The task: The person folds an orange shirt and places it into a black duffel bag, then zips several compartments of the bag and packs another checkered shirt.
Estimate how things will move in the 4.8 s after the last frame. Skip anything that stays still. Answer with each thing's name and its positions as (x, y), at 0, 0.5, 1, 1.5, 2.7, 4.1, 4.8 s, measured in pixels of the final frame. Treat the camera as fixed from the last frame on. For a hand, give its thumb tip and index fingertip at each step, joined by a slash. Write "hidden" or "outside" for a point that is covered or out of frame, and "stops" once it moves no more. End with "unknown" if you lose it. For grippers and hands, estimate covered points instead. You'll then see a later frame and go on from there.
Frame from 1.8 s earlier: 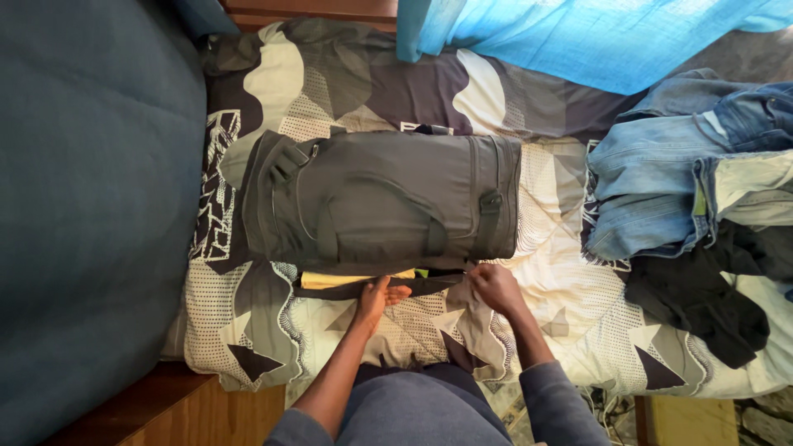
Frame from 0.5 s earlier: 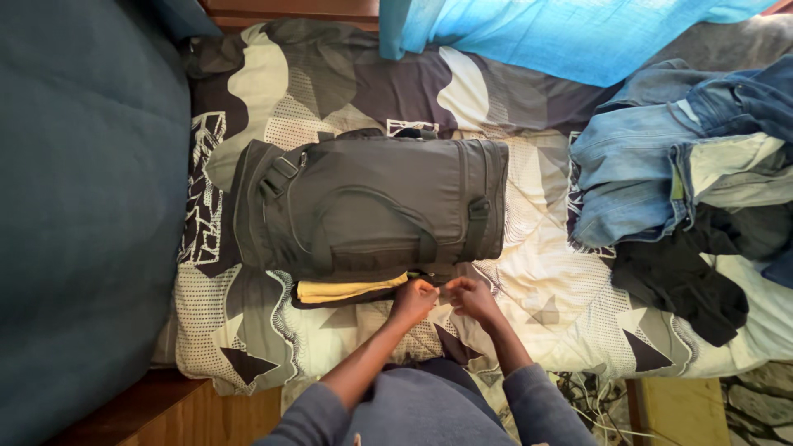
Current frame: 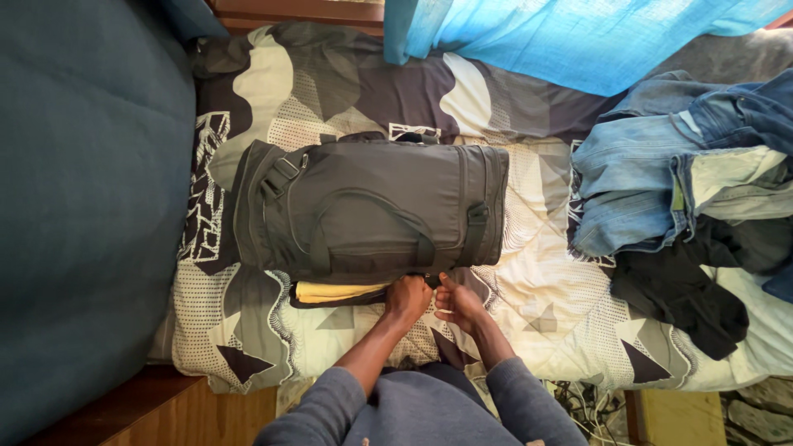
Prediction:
left hand: (428, 284)/(420, 289) (430, 296)/(424, 301) (437, 291)/(430, 297) (432, 291)/(427, 298) (350, 296)/(345, 307) (300, 281)/(308, 281) (308, 282)/(304, 284)
right hand: (442, 274)/(437, 289) (444, 269)/(437, 289) (446, 275)/(440, 285) (441, 274)/(439, 287) (447, 273)/(442, 281) (319, 292)/(320, 277) (319, 281)/(322, 279)

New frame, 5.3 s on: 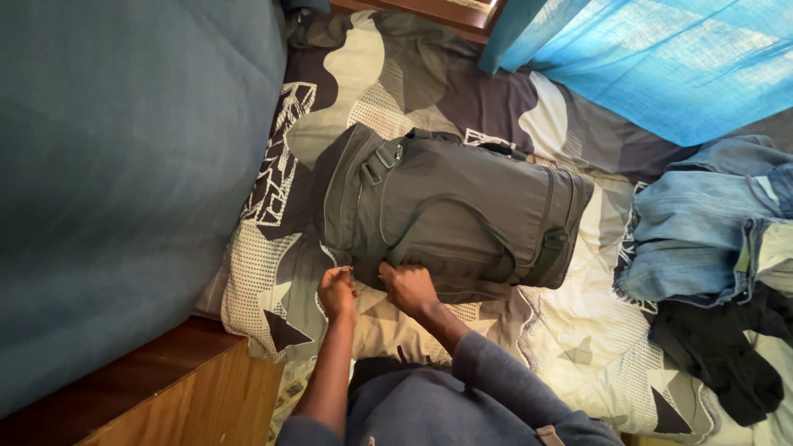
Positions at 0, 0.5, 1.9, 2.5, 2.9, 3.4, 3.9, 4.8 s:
black duffel bag: (449, 217) (451, 218) (440, 232) (440, 232) (440, 232) (440, 232) (448, 231) (454, 226)
left hand: (345, 267)/(347, 271) (351, 261)/(352, 264) outside outside outside (447, 241)/(446, 229) (437, 240)/(434, 238) (434, 312)/(439, 310)
right hand: (383, 278)/(388, 277) (386, 276)/(391, 275) (550, 325)/(547, 329) (476, 357)/(473, 353) (497, 332)/(493, 334) (522, 308)/(522, 304) (516, 276)/(521, 267) (471, 342)/(474, 307)

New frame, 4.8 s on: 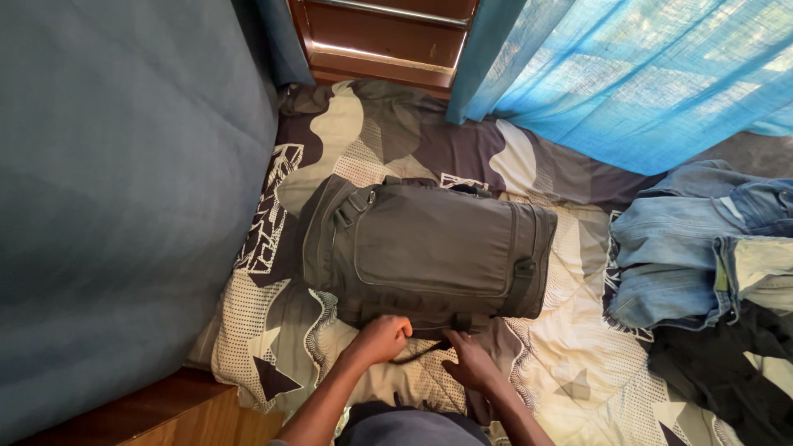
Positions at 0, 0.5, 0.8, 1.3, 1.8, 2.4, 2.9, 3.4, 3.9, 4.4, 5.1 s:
left hand: (402, 333)/(408, 332) (397, 336)/(403, 332) (396, 337)/(400, 335) (382, 201)/(381, 190) (362, 191)/(351, 180) (345, 173)/(342, 174) (354, 178)/(348, 178) (349, 174)/(346, 175) (351, 176)/(346, 175) (348, 178)/(344, 178) (344, 214)/(339, 206)
right hand: (445, 364)/(445, 329) (446, 357)/(448, 325) (445, 357)/(446, 325) (427, 284)/(422, 277) (404, 239)/(397, 234) (393, 217)/(386, 214) (366, 189)/(371, 188) (363, 195)/(369, 194) (362, 195)/(373, 187) (358, 187)/(361, 190) (356, 282)/(358, 275)

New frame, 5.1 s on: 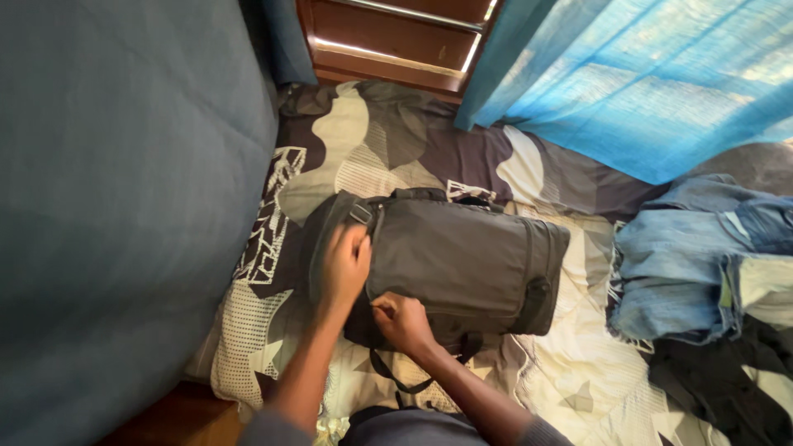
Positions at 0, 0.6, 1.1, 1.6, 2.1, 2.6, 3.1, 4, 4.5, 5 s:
black duffel bag: (434, 268) (436, 275) (428, 280) (428, 281) (425, 285) (431, 285) (428, 279) (443, 283) (430, 280) (434, 278)
left hand: (366, 241)/(362, 233) (374, 297)/(372, 306) (372, 302)/(366, 311) (375, 304)/(367, 315) (515, 335)/(516, 330) (516, 331)/(514, 329) (511, 326)/(509, 324) (390, 241)/(378, 220) (402, 139)/(386, 124) (469, 296)/(476, 266)
right hand: (375, 310)/(377, 303) (389, 311)/(392, 311) (475, 332)/(473, 331) (532, 336)/(531, 335) (529, 340)/(532, 339) (561, 260)/(561, 258) (533, 225)/(537, 219) (548, 275)/(550, 246) (554, 180)/(556, 165) (467, 309)/(500, 275)

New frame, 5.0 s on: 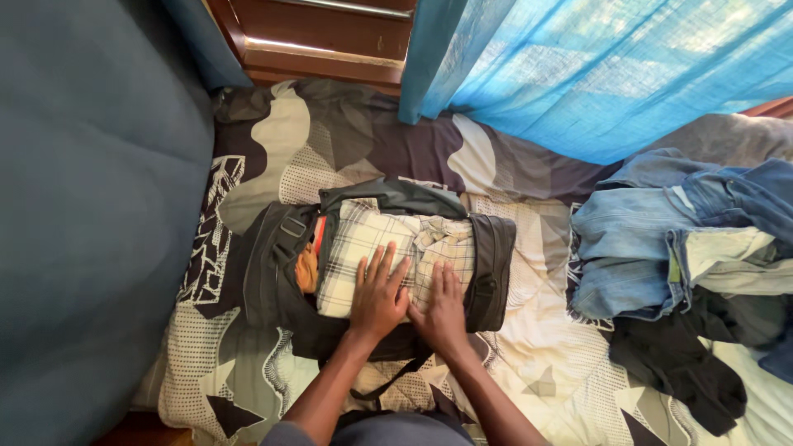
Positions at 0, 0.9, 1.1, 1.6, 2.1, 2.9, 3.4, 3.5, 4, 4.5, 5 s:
cream thin-checkered shirt: (444, 258) (466, 324) (468, 348) outside (381, 376) (393, 415) (422, 419) (437, 435) (497, 426) (421, 369) (352, 366)
left hand: (404, 291)/(407, 260) (406, 289)/(408, 259) (407, 288)/(406, 262) (362, 272)/(390, 273) (330, 272)/(352, 266) (416, 320)/(372, 272) (447, 340)/(425, 291) (440, 336)/(422, 292) (287, 277)/(263, 255) (301, 292)/(297, 283) (267, 211)/(263, 212)
right hand: (408, 303)/(437, 265) (511, 284)/(503, 271) (517, 293)/(508, 276) (456, 300)/(440, 282) (529, 273)/(509, 256) (480, 289)/(468, 280) (502, 281)/(486, 272) (482, 288)/(474, 277) (557, 253)/(553, 242) (517, 309)/(519, 303) (498, 265)/(493, 245)

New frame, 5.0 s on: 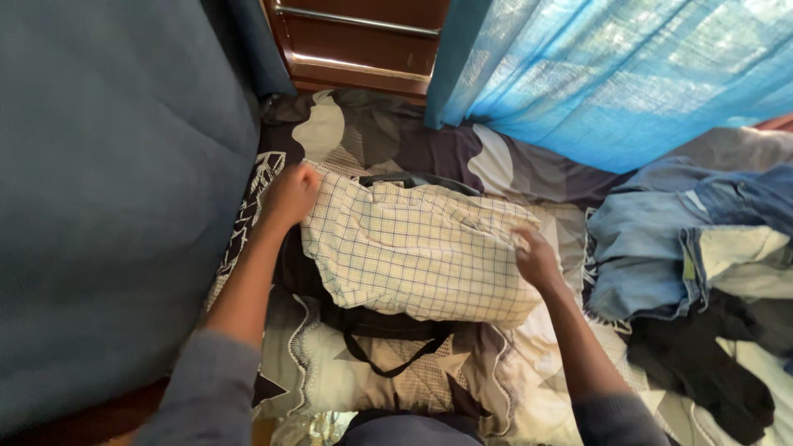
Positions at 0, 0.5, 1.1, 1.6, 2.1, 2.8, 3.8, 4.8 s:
cream thin-checkered shirt: (415, 251) (417, 249) (392, 269) (399, 271) (409, 270) (354, 291) (415, 268) (409, 288)
left hand: (312, 183)/(308, 185) (332, 185)/(328, 185) (233, 263)/(240, 259) (325, 233)/(328, 235) (330, 200)/(341, 202) (193, 291)/(205, 261) (300, 133)/(315, 143) (411, 262)/(407, 251)
right hand: (520, 249)/(516, 231) (504, 247)/(498, 235) (410, 337)/(414, 345) (462, 214)/(460, 204) (378, 358)/(368, 354) (379, 205)/(373, 196) (606, 199)/(595, 200) (429, 325)/(423, 307)

